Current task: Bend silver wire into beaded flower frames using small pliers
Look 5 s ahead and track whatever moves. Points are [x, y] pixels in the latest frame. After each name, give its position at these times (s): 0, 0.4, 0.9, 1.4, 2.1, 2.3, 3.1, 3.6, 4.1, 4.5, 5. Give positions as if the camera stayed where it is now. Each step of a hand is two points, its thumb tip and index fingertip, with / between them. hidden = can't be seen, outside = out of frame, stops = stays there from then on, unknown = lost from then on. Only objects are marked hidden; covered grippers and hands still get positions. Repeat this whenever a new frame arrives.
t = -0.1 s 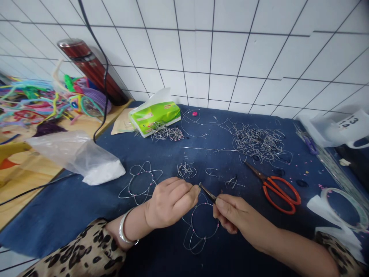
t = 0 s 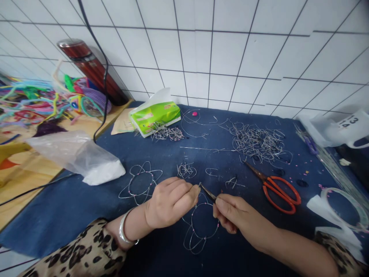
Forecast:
left hand: [196, 192]/[196, 193] [197, 192]/[196, 194] [194, 192]/[192, 196] [189, 189]/[190, 194] [191, 186]/[184, 190] [191, 184]/[184, 187] [190, 200]/[199, 198] [194, 201]/[200, 206] stops
right hand: [217, 199]/[217, 219] [217, 199]/[218, 218] [216, 201]/[218, 219] [214, 203]/[219, 217] [214, 207]/[222, 219] [214, 208]/[220, 223] [218, 204]/[217, 226] stops

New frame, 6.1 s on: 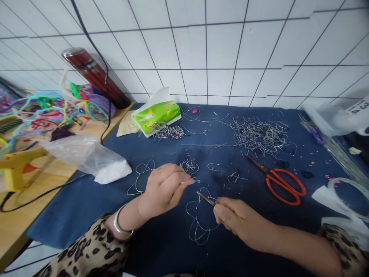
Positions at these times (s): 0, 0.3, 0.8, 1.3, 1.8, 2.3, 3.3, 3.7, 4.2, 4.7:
small yellow-handled pliers: [214, 204] [216, 200] [217, 199] [217, 199] [217, 199] [217, 199] [217, 197] [223, 166] [221, 163] [222, 167]
short bent silver wire piece: [196, 182] [198, 186] [201, 186] [201, 186] [201, 185] [201, 185] [202, 183] [211, 151] [206, 154] [205, 159]
left hand: [191, 180]/[190, 180] [194, 184]/[194, 184] [197, 190]/[198, 190] [196, 189]/[197, 189] [196, 189]/[198, 188] [196, 188]/[198, 187] [197, 189]/[201, 186] [206, 158]/[210, 153] [202, 154]/[207, 154] [203, 156]/[207, 158]
right hand: [215, 206]/[220, 223] [218, 200]/[218, 220] [219, 201]/[218, 219] [219, 200]/[217, 219] [220, 201]/[219, 220] [219, 200]/[218, 219] [219, 199]/[220, 217] [226, 169]/[228, 186] [222, 163]/[224, 177] [222, 168]/[229, 180]

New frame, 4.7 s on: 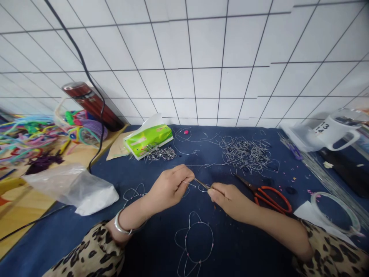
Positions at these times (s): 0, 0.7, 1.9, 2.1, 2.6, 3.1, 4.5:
small yellow-handled pliers: [209, 189] [211, 192] [216, 186] [216, 186] [214, 189] [215, 191] [211, 194]
right hand: [209, 190]/[217, 202] [212, 195]/[217, 196] [217, 194]/[220, 186] [218, 192]/[221, 182] [218, 195]/[220, 185] [213, 196]/[220, 195] [209, 201]/[217, 194]

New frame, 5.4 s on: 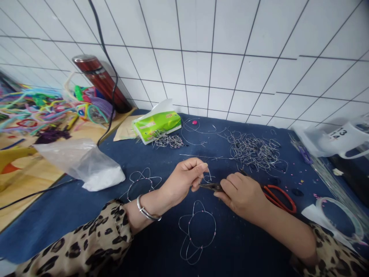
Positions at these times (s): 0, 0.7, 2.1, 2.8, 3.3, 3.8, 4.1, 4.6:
small yellow-handled pliers: [218, 188] [218, 190] [222, 180] [221, 182] [223, 182] [233, 203] [232, 204] [232, 223]
short bent silver wire piece: [208, 172] [209, 175] [205, 167] [204, 168] [205, 170] [209, 180] [216, 196] [214, 201]
left hand: [208, 165]/[207, 172] [208, 168]/[207, 175] [204, 161]/[203, 167] [202, 163]/[203, 167] [204, 163]/[205, 168] [209, 173]/[209, 176] [216, 191]/[217, 192] [214, 196]/[215, 198]
right hand: [217, 194]/[225, 189] [217, 195]/[223, 197] [221, 185]/[227, 181] [220, 187]/[227, 186] [220, 188]/[226, 185] [234, 208]/[239, 203] [232, 209]/[237, 204] [233, 229]/[239, 227]

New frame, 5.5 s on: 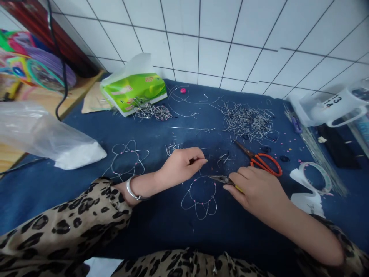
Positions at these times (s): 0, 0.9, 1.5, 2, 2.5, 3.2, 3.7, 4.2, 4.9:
small yellow-handled pliers: [227, 181] [229, 177] [228, 177] [228, 176] [232, 177] [232, 176] [231, 178] [229, 179] [237, 182]
partial beaded wire flower frame: [201, 194] [206, 188] [204, 188] [207, 188] [212, 188] [211, 184] [210, 183] [211, 183] [210, 187]
right hand: [228, 186]/[235, 184] [232, 181]/[238, 181] [231, 181]/[235, 179] [231, 181]/[236, 180] [235, 181]/[241, 182] [234, 180]/[235, 175] [233, 184]/[234, 179] [231, 183]/[231, 178] [239, 187]/[238, 181]

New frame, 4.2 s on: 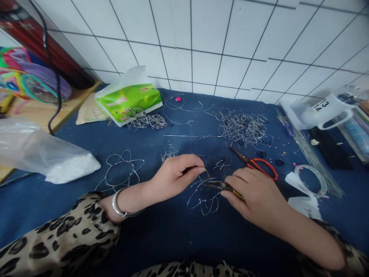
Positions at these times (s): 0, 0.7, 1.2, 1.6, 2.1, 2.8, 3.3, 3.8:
small yellow-handled pliers: [224, 186] [232, 189] [233, 170] [226, 185] [207, 198] [219, 176] [209, 173] [222, 167]
short bent silver wire piece: [205, 172] [204, 173] [203, 170] [201, 167] [201, 167] [198, 166] [195, 165] [199, 166]
partial beaded wire flower frame: [206, 192] [205, 197] [206, 195] [203, 195] [199, 196] [198, 195] [200, 195] [205, 187]
left hand: [202, 169]/[204, 171] [201, 170]/[202, 174] [202, 167]/[200, 172] [200, 163]/[199, 167] [198, 163]/[198, 168] [197, 163]/[198, 166] [192, 165]/[197, 166] [197, 163]/[198, 167]
right hand: [226, 191]/[227, 185] [234, 195]/[233, 188] [226, 184]/[227, 181] [222, 194]/[223, 192] [205, 209]/[203, 199] [214, 185]/[217, 176] [212, 182]/[211, 177] [217, 179]/[218, 175]

